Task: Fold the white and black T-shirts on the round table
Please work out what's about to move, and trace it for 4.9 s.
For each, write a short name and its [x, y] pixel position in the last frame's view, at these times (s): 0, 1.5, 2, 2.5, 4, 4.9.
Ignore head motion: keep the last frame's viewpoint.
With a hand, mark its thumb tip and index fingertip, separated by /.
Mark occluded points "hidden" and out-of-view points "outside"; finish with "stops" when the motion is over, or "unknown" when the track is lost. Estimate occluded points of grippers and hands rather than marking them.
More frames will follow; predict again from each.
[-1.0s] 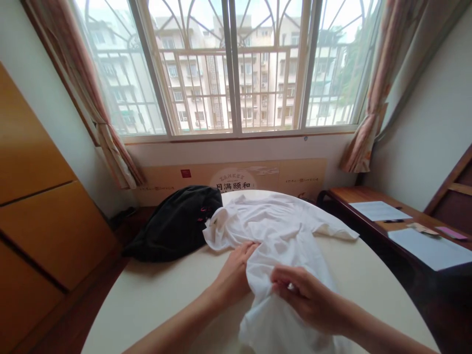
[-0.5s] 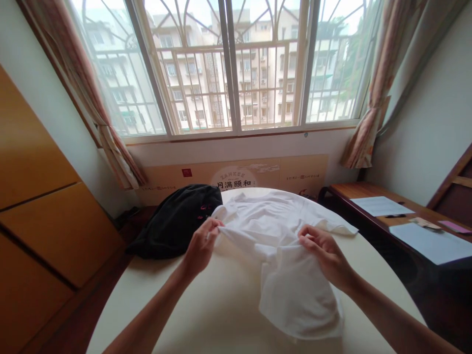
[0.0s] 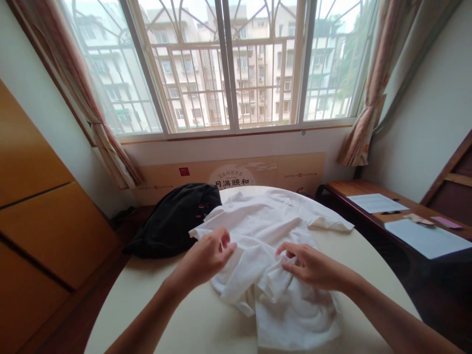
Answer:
white T-shirt: [271, 251] [274, 267] [271, 262] [258, 261] [272, 260] [263, 266]
left hand: [229, 248]/[226, 245] [203, 239]/[199, 239] [193, 180]/[196, 178] [181, 180]/[178, 175] [236, 200]/[225, 196] [245, 201]/[241, 191]
right hand: [283, 263]/[277, 259] [336, 257]/[326, 256] [303, 218]/[300, 213] [282, 207]/[282, 202] [308, 223]/[324, 219] [262, 206]/[265, 197]

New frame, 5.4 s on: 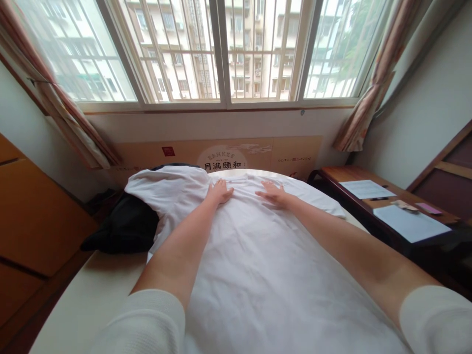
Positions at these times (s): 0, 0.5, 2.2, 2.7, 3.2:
white T-shirt: [258, 256] [257, 258] [252, 252] stops
left hand: [231, 187]/[224, 178] [223, 195]/[215, 188] [216, 277]/[209, 245] unknown
right hand: [257, 193]/[261, 182] [274, 190]/[279, 181] [273, 188]/[277, 183] [274, 189]/[277, 188] [274, 193]/[274, 195]

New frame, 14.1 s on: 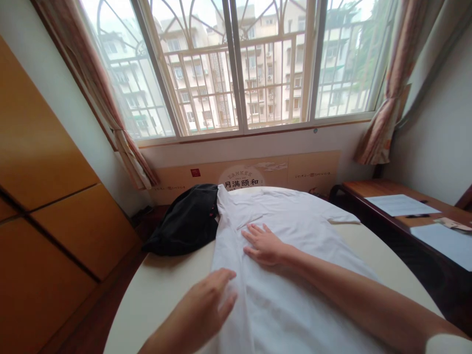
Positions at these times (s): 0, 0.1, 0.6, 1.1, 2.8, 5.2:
white T-shirt: [280, 270] [280, 272] [288, 256] [292, 260] [269, 263] [269, 269]
left hand: [229, 280]/[234, 267] [228, 259]/[230, 246] [242, 216]/[236, 209] [248, 213]/[241, 206] [251, 216]/[240, 207] [244, 208]/[237, 201]
right hand: [244, 252]/[242, 233] [243, 256]/[241, 235] [244, 282]/[240, 245] [243, 298]/[232, 273] unknown

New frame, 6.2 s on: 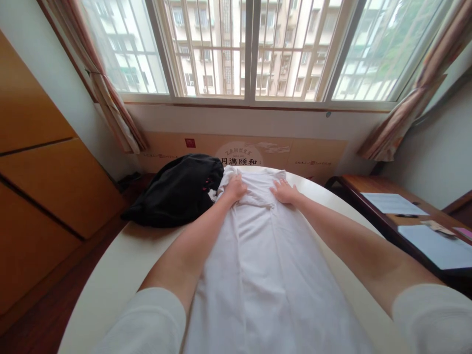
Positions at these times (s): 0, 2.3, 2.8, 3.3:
white T-shirt: [260, 256] [271, 247] [269, 246] [261, 246]
left hand: [244, 186]/[243, 175] [271, 188]/[267, 192] [248, 183]/[242, 176] [245, 175]/[241, 182]
right hand: [271, 186]/[275, 180] [311, 163]/[309, 160] [299, 154]/[293, 155] [246, 191]/[245, 191]

